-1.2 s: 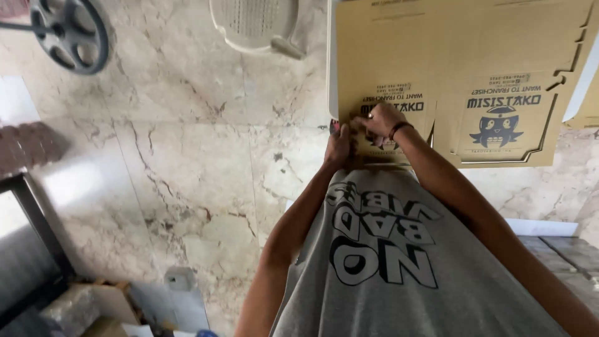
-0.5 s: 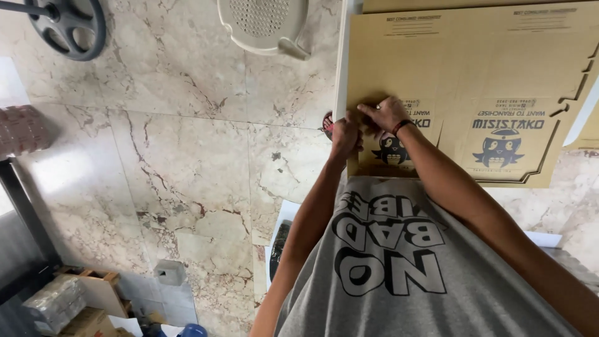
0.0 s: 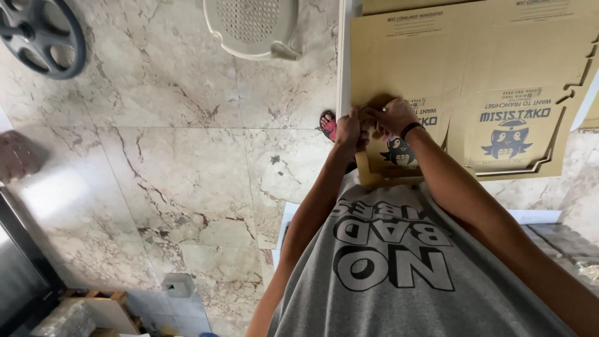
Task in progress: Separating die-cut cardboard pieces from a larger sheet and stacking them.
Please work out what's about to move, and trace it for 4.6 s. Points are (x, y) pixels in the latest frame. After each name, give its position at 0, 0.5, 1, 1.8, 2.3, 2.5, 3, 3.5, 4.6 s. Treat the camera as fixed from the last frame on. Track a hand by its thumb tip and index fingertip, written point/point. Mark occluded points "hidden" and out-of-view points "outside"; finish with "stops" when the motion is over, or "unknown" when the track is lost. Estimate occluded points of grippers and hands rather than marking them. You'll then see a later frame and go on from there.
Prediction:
printed die-cut cardboard sheet: (463, 92) (477, 93) (466, 104) (485, 95) (481, 91) (477, 89) (473, 90) (478, 86) (459, 95)
left hand: (352, 108)/(363, 121) (407, 117)/(401, 125) (376, 147)/(374, 145) (449, 93)/(439, 50) (440, 99)/(435, 51) (440, 100)/(434, 52) (438, 102)/(433, 52) (429, 102)/(433, 53) (453, 116)/(443, 111)
right hand: (356, 112)/(384, 131) (369, 118)/(382, 132) (448, 146)/(474, 146) (453, 136)/(466, 155) (478, 126)/(463, 142) (465, 119)/(440, 135) (459, 117)/(444, 134) (474, 116)/(469, 131) (474, 99)/(481, 125)

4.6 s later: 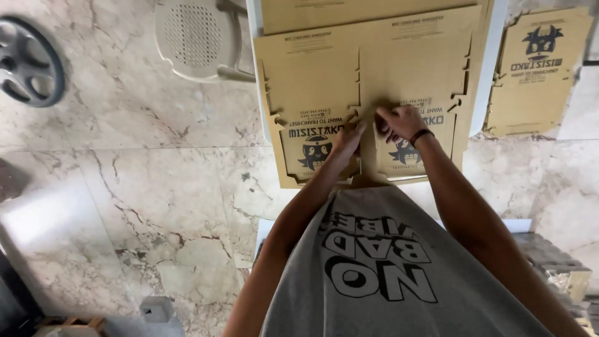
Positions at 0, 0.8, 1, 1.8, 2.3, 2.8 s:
printed die-cut cardboard sheet: (367, 103) (366, 96) (364, 97) (369, 102) (361, 100) (377, 137)
left hand: (365, 122)/(361, 119) (367, 104)/(376, 114) (361, 107)/(371, 116) (369, 148)/(369, 137) (362, 54)/(363, 18) (394, 87)/(395, 72)
right hand: (375, 106)/(388, 130) (372, 106)/(390, 126) (375, 99)/(387, 121) (370, 100)/(383, 119) (391, 175)/(390, 191) (378, 181)/(373, 172)

